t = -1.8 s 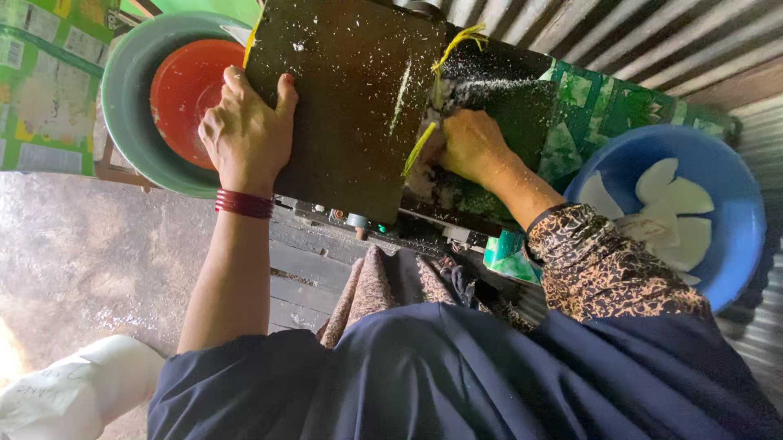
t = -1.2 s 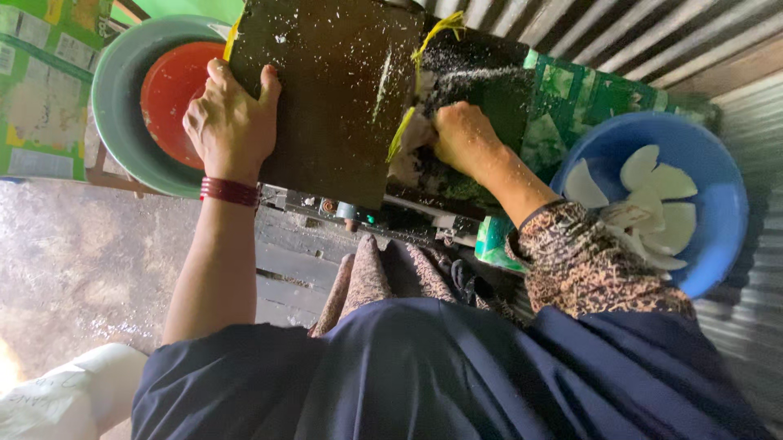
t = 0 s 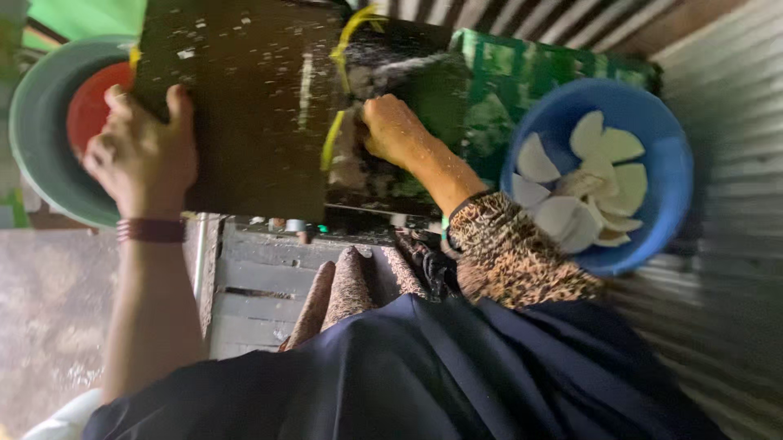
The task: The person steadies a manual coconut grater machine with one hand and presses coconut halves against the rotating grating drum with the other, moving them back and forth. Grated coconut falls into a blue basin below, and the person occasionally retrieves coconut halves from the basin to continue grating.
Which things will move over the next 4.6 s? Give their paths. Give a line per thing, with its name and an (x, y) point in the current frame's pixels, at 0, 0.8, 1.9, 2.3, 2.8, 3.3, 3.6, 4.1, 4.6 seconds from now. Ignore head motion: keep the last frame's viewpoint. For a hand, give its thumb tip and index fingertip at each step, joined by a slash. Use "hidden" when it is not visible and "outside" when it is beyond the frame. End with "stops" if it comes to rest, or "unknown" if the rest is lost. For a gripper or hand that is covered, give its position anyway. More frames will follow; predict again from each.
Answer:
white coconut wedge with brown marks: (536, 159) (532, 105) (372, 93) (372, 94) stops
left hand: (174, 97)/(114, 98) (178, 80)/(124, 88) (187, 81)/(143, 98) stops
right hand: (354, 131)/(355, 121) (561, 99)/(551, 71) (399, 94)/(396, 93) (399, 98)/(389, 88) (389, 104)/(387, 101) (387, 104)/(384, 104) (380, 105)/(380, 97) (403, 103)/(401, 103) (382, 113)/(380, 103)

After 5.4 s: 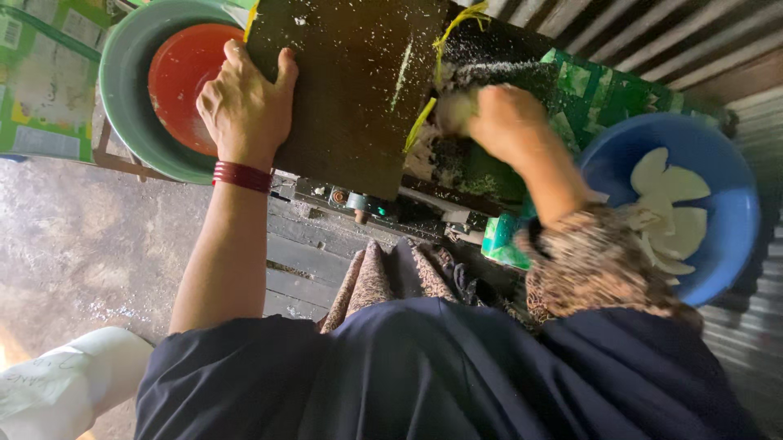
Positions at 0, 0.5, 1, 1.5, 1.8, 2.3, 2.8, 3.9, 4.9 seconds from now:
white coconut wedge with brown marks: (455, 111) (428, 158) (424, 157) (433, 143) (428, 146) (426, 144) (436, 127) (434, 134) (427, 142)
right hand: (475, 126)/(478, 123) (463, 172)/(462, 172) (450, 173)/(455, 168) (460, 157)/(460, 157) (450, 161)/(451, 161) (444, 158)/(446, 161) (461, 142)/(454, 138) (440, 144)/(454, 138) (440, 154)/(438, 149)

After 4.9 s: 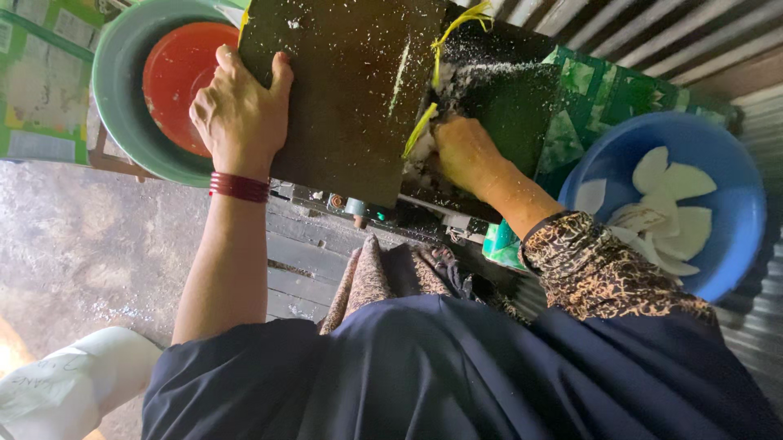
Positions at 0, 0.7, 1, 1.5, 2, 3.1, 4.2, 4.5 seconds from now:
white triangular coconut piece: (590, 197) (579, 205) (605, 190) (457, 159) (435, 152) (428, 142) stops
left hand: (281, 57)/(237, 67) (256, 79)/(209, 82) (264, 68)/(205, 63) (275, 56)/(223, 57) (276, 57)/(234, 69) stops
right hand: (440, 153)/(437, 148) (596, 200)/(596, 199) (595, 192)/(602, 176) (465, 171)/(455, 127) (470, 162)/(466, 149) (454, 157)/(450, 145) (453, 146)/(445, 126) (445, 147)/(441, 127)

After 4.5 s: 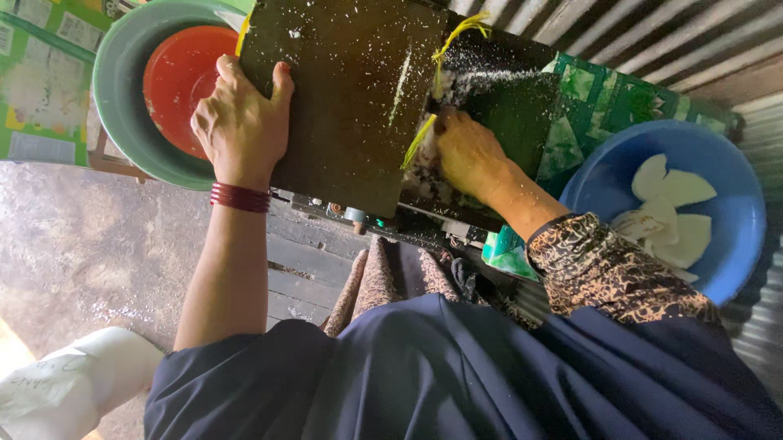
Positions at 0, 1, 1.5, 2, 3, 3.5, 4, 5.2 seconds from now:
pair of white coconut wedges: (669, 183) (669, 183) (669, 183) (669, 183) (669, 183) (669, 183) (669, 183) (460, 115)
left hand: (282, 69)/(238, 78) (283, 65)/(239, 76) (281, 67)/(237, 79) (282, 68)/(237, 73) (280, 66)/(234, 69) (282, 66)/(237, 74) (257, 92)/(203, 75) (277, 58)/(236, 71)
right hand: (447, 154)/(443, 134) (441, 164)/(441, 153) (451, 158)/(449, 154) (447, 163)/(441, 158) (444, 158)/(440, 155) (435, 157)/(424, 150) (547, 121)/(554, 127) (459, 140)/(469, 87)

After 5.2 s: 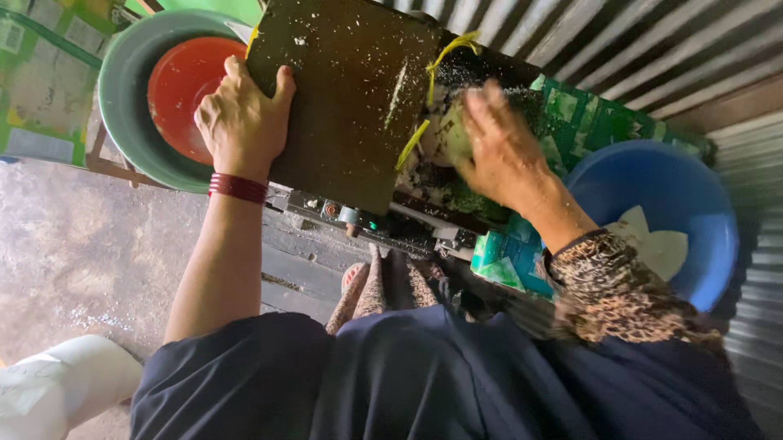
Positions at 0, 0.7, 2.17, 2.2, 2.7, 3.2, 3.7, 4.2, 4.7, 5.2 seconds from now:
pair of white coconut wedges: (453, 132) (451, 135) (438, 142) (438, 142) (433, 147) (434, 142) (430, 147) (430, 150) (426, 159) (424, 154)
right hand: (451, 155)/(462, 107) (442, 170)/(436, 121) (444, 158)/(445, 117) (442, 157)/(445, 115) (444, 156)/(443, 128) (437, 164)/(456, 132) (438, 167)/(450, 145) (444, 174)/(457, 151) (437, 180)/(447, 160) (419, 177)/(427, 134)

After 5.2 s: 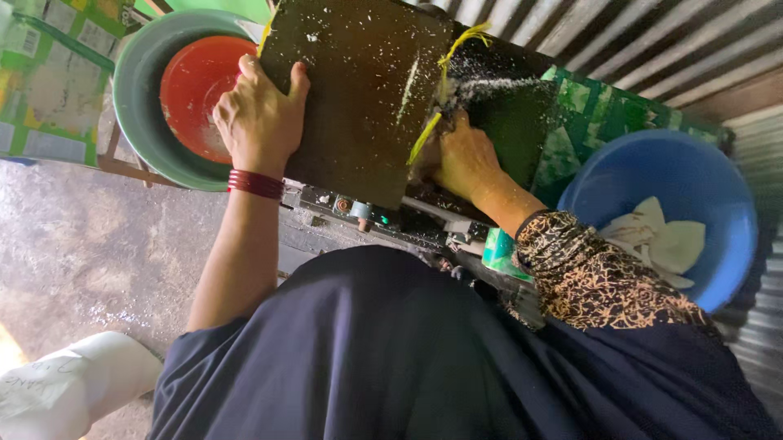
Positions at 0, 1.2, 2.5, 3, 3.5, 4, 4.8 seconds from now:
pointed white coconut chunk: (647, 216) (647, 216) (647, 216) (662, 234) (651, 201) (460, 131) (451, 121)
left hand: (299, 68)/(256, 74) (302, 67)/(257, 70) (300, 69)/(253, 74) (275, 89)/(225, 81) (287, 72)/(240, 72) (296, 62)/(250, 68) (295, 65)/(255, 78)
right hand: (430, 170)/(437, 127) (431, 169)/(439, 152) (442, 163)/(441, 163) (627, 207)/(622, 191) (665, 190)/(657, 171) (482, 148)/(475, 121) (457, 131)/(460, 108)

